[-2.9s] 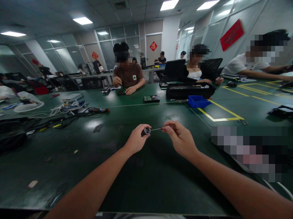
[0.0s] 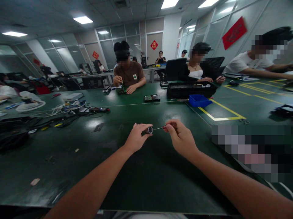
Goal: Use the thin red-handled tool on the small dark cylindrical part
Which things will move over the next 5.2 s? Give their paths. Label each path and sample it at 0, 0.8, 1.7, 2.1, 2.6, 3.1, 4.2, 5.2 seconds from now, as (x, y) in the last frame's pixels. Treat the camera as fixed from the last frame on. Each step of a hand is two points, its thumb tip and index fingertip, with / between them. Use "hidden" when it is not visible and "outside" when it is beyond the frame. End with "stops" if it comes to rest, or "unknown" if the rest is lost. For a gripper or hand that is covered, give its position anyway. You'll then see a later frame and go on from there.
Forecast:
right hand: (167, 125)/(165, 125) (168, 124)/(165, 124) (167, 124)/(165, 125) (169, 122)/(167, 123) (166, 124)/(165, 126) (167, 123)/(165, 125) (172, 119)/(168, 122) (166, 124)/(164, 124)

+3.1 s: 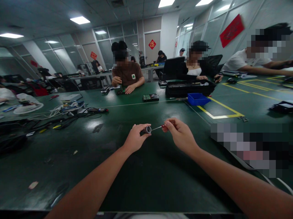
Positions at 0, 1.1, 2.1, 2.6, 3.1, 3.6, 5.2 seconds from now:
thin red-handled screwdriver: (163, 127) (164, 125) (162, 127) (162, 127) (164, 126) (163, 128) (169, 121)
small dark cylinder with silver rim: (146, 131) (148, 132) (146, 130) (146, 130) (147, 132) (147, 133) (143, 124)
left hand: (150, 134)/(151, 125) (151, 134)/(152, 125) (149, 133)/(151, 125) (149, 133)/(150, 125) (151, 135)/(152, 126) (151, 137)/(153, 128) (147, 125)/(148, 123)
right hand: (166, 122)/(163, 124) (170, 118)/(166, 121) (165, 124)/(163, 124) (164, 125)/(163, 124) (167, 123)/(165, 124) (165, 125)/(164, 125) (172, 120)/(171, 119)

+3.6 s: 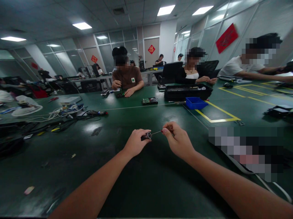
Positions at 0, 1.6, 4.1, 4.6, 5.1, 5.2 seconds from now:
thin red-handled screwdriver: (162, 131) (167, 125) (164, 127) stops
small dark cylinder with silver rim: (146, 136) (142, 127) hidden hidden (100, 134) (126, 130)
left hand: (150, 140)/(152, 132) (146, 128)/(147, 126) unknown
right hand: (164, 129)/(163, 129) (170, 124)/(169, 123) (166, 126)/(165, 124) stops

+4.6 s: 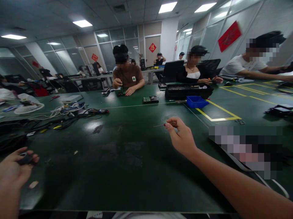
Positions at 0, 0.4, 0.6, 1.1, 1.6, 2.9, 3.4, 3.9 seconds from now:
small dark cylinder with silver rim: hidden (102, 132) (127, 128) (147, 131) stops

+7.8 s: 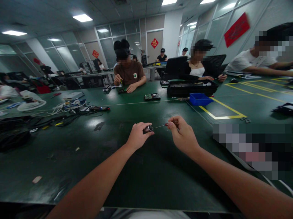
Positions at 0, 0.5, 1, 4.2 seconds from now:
small dark cylinder with silver rim: (148, 129) (142, 123) (146, 133) (41, 147)
left hand: (153, 133)/(152, 125) (146, 123)/(146, 119) (153, 134)/(152, 129) (48, 144)/(48, 137)

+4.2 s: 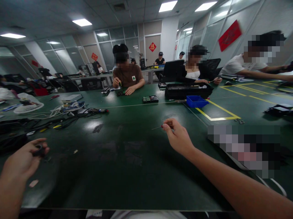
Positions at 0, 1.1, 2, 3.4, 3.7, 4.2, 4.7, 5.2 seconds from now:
small dark cylinder with silver rim: (39, 150) (144, 132) stops
left hand: (47, 147)/(47, 140) (146, 136)/(148, 129) (149, 136)/(150, 127) stops
right hand: (165, 125)/(163, 125) (164, 127)/(162, 126) (163, 126)/(162, 125) (164, 127)/(162, 125) (168, 120)/(165, 124) (167, 121)/(165, 123) (163, 127)/(161, 127) (163, 127)/(161, 126)

